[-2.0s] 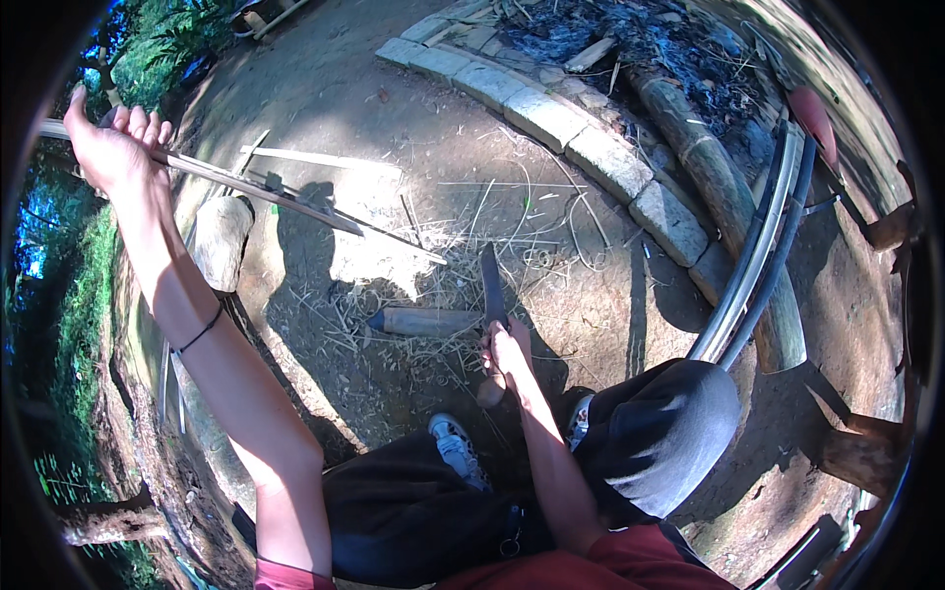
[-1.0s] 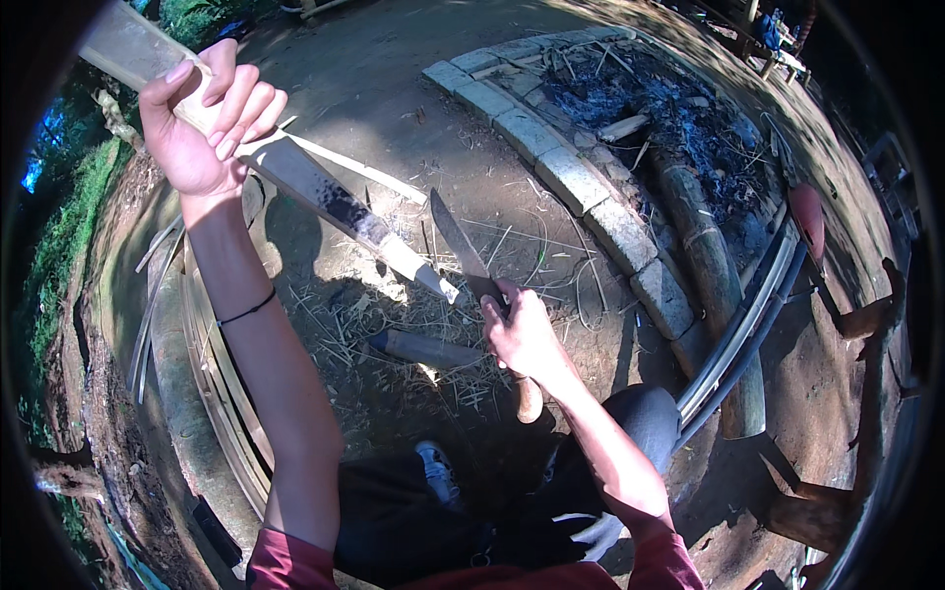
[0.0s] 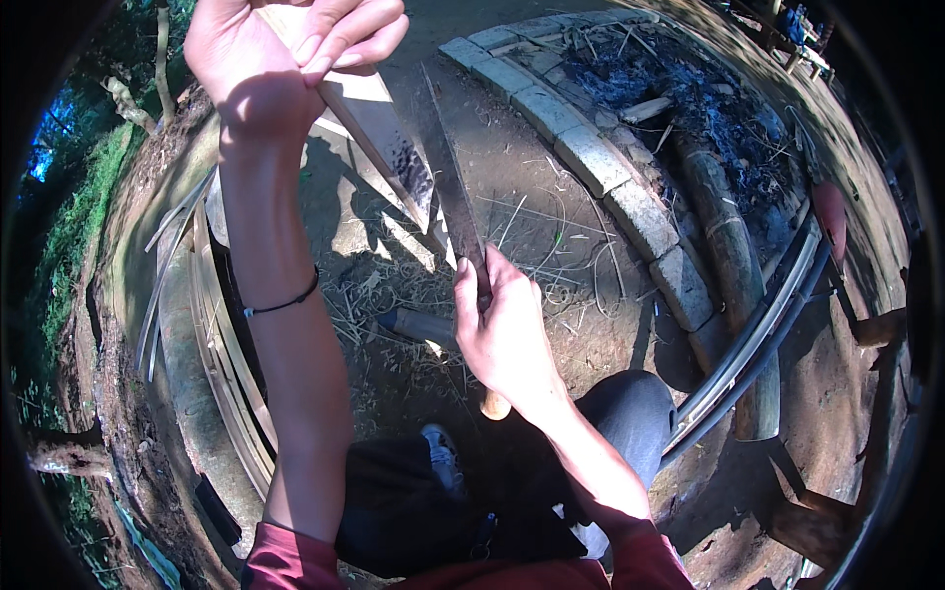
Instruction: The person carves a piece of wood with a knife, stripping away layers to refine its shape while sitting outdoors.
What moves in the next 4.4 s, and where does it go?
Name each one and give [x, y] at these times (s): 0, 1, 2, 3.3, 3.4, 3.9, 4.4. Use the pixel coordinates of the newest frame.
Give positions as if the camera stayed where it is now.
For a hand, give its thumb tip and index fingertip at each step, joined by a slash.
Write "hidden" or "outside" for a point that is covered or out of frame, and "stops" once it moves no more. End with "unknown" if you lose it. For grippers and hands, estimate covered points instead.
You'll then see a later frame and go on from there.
long flat bamboo strip: [387, 143] [426, 140] [401, 125] [421, 109] [405, 112] [354, 116] [372, 113]
large knife with wooden handle: [464, 233] [483, 248] [440, 235] [437, 226] [470, 236] [454, 232] [447, 209]
left hand: outside/[293, 3] outside outside/[298, 3] [311, 9]/[297, 8] [305, 21]/[288, 18] [270, 27]/[254, 57] [320, 23]/[286, 15]
right hand: [466, 272]/[470, 280] [485, 275]/[490, 287] [455, 303]/[460, 301] [453, 282]/[461, 283] [464, 281]/[470, 289] [449, 269]/[460, 285] [446, 249]/[457, 266]

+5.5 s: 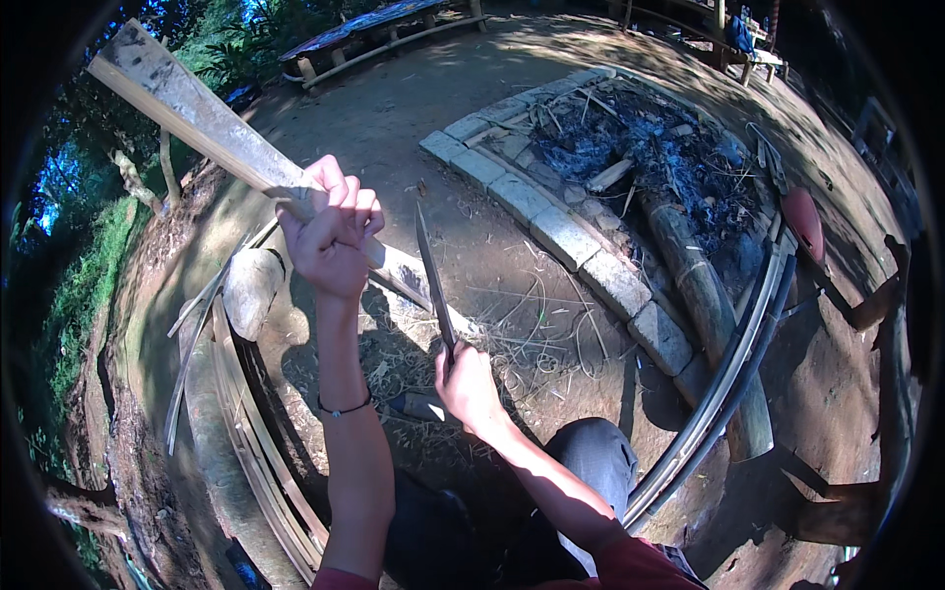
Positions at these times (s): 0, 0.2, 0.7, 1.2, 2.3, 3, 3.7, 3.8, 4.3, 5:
long flat bamboo strip: [390, 267] [401, 263] [392, 264] [419, 273] [388, 271] [328, 264] [340, 264] [339, 261] [348, 259] [353, 257]
large knife with wooden handle: [443, 317] [453, 313] [438, 314] [453, 309] [466, 311] [450, 373] [446, 384] [451, 376] [462, 378] [466, 387]
left hand: [333, 190]/[333, 193] [339, 190]/[344, 198] [348, 206]/[344, 207] [385, 190]/[385, 200] [341, 205]/[328, 209] [275, 223]/[263, 217] [287, 211]/[274, 205] [287, 206]/[272, 193] [300, 199]/[289, 197] [311, 201]/[297, 198]
right hand: [441, 352]/[450, 362] [449, 346]/[458, 361] [439, 347]/[448, 362] [453, 342]/[463, 359] [469, 341]/[479, 360] [476, 429]/[476, 389] [483, 448]/[478, 402] [485, 441]/[481, 397] [492, 437]/[490, 394] [497, 450]/[493, 408]

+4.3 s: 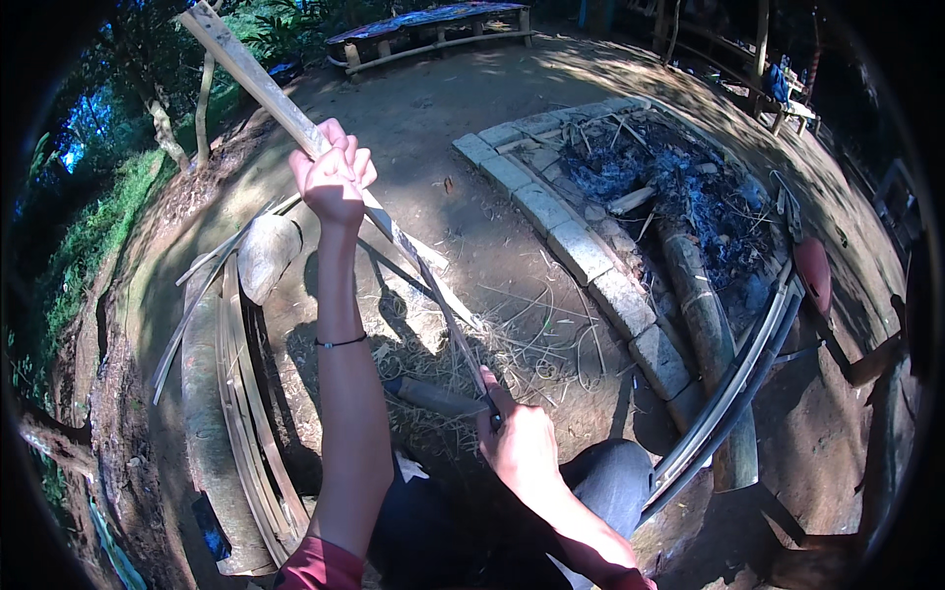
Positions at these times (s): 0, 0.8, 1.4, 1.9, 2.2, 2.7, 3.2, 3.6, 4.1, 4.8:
long flat bamboo strip: [380, 217] [385, 214] [379, 217] [380, 217] [376, 219] [365, 219] [369, 218] [367, 224] [357, 227] [360, 227]
large knife with wooden handle: [467, 354] [470, 363] [460, 360] [466, 369] [462, 371] [462, 356] [465, 365] [461, 349] [460, 372] [461, 372]
left hand: [345, 152]/[335, 149] [356, 155]/[343, 150] [338, 168]/[331, 155] [342, 162]/[333, 155] [335, 169]/[327, 158] [327, 165]/[319, 158] [326, 172]/[317, 159] [325, 170]/[315, 161] [309, 177]/[302, 171] [308, 176]/[299, 170]

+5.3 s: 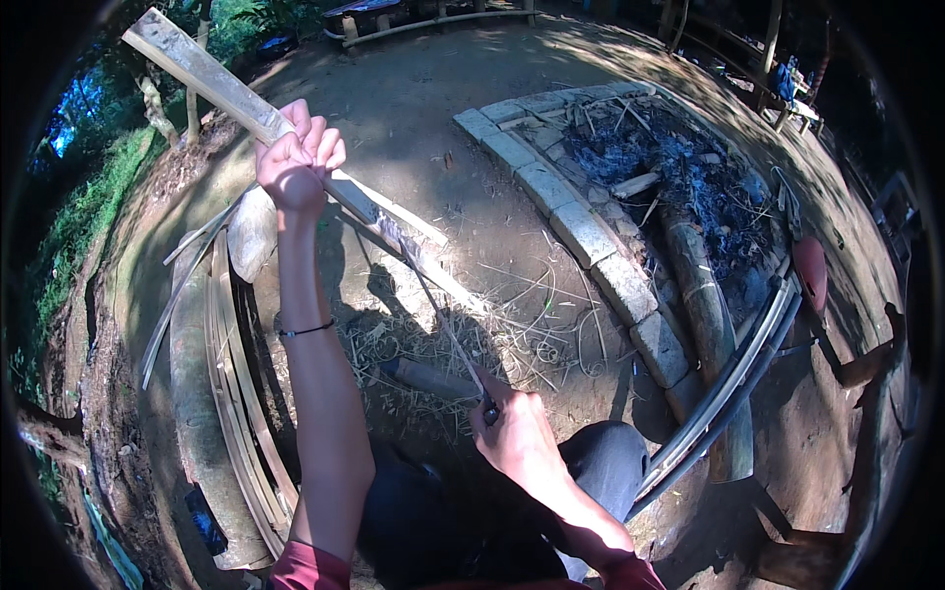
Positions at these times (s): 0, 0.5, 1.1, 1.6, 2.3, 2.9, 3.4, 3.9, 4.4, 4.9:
long flat bamboo strip: [356, 202] [347, 201] [358, 197] [366, 196] [389, 190] [382, 192] [375, 197] [345, 205] [357, 190] [358, 213]
large knife with wooden handle: [462, 354] [458, 356] [463, 347] [466, 340] [481, 339] [473, 341] [457, 344] [451, 328] [452, 319] [441, 299]
left hand: [302, 147]/[294, 139] [296, 151]/[288, 141] [306, 145]/[298, 136] [314, 143]/[307, 135] [349, 138]/[337, 126] [345, 141]/[336, 126] [324, 133]/[314, 131] [301, 143]/[288, 140] [311, 125]/[301, 122] [290, 122]/[294, 133]
right hand: [482, 407]/[477, 364] [482, 413]/[476, 373] [483, 403]/[481, 367] [483, 400]/[474, 377] [495, 412]/[480, 381] [481, 407]/[467, 387] [459, 390]/[454, 381] [458, 372]/[459, 372] [452, 351]/[452, 356] [442, 328]/[437, 339]

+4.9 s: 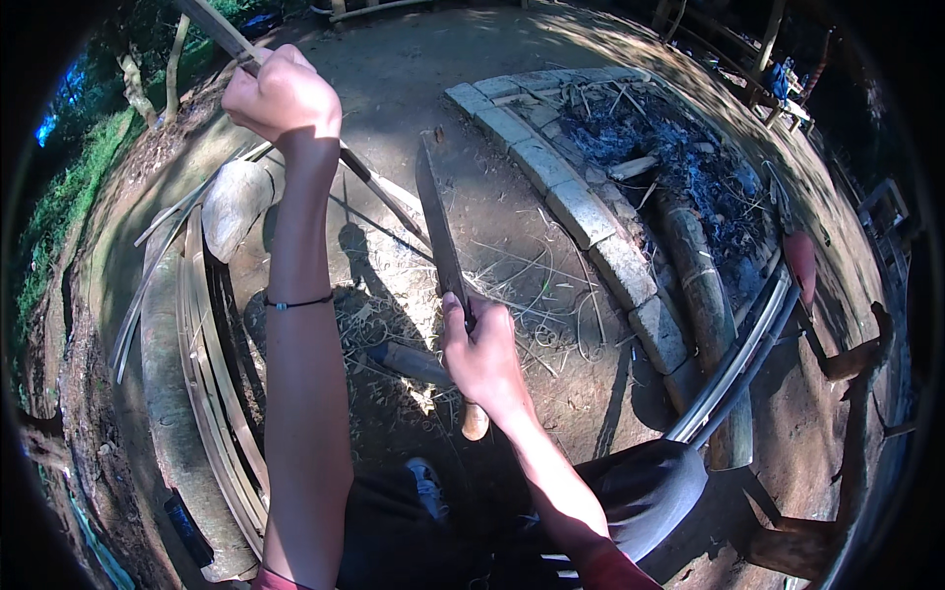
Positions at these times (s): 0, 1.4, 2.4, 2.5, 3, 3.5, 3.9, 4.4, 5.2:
long flat bamboo strip: [359, 167] [460, 206] [472, 165] [470, 180] [502, 212] [484, 188] [478, 177] [454, 169] [449, 168]
large knife with wooden handle: [449, 273] [509, 312] [509, 281] [502, 280] [520, 281] [503, 303] [505, 295] [498, 299] [497, 302]
left hand: [285, 54]/[287, 68] [334, 18]/[410, 66] outside outside outside outside outside outside outside
right hand: [451, 307]/[444, 320] [517, 346]/[515, 325] [516, 326]/[510, 305] [505, 326]/[504, 304] [514, 313]/[517, 288] [502, 331]/[499, 318] [496, 331]/[488, 327] [503, 330]/[494, 334] [493, 329]/[488, 333]

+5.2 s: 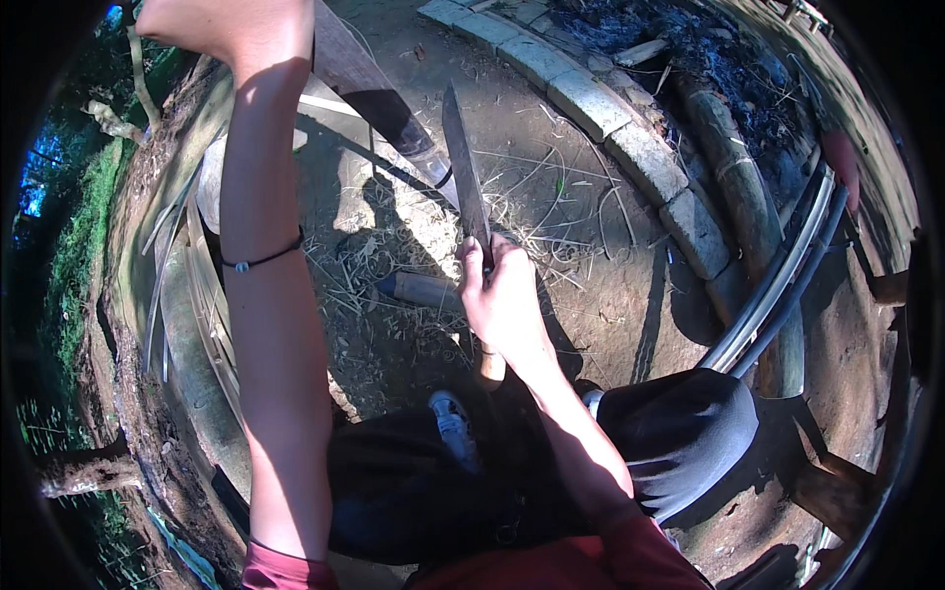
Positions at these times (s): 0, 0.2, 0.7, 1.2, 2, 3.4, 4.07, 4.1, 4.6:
long flat bamboo strip: [354, 77] [343, 83] [328, 92] [331, 118] [312, 117] [325, 110] [308, 125] [315, 122] [300, 85]
large knife with wooden handle: [472, 211] [444, 204] [445, 224] [451, 225] [439, 214] [465, 228] [457, 238] [468, 240] [498, 243]
right hand: [471, 244]/[470, 248] [454, 246]/[453, 243] [443, 261]/[441, 265] [442, 268]/[447, 269] [429, 264]/[435, 252] [460, 257]/[466, 266] [449, 276]/[460, 276] [458, 275]/[466, 278] [490, 272]/[492, 280]

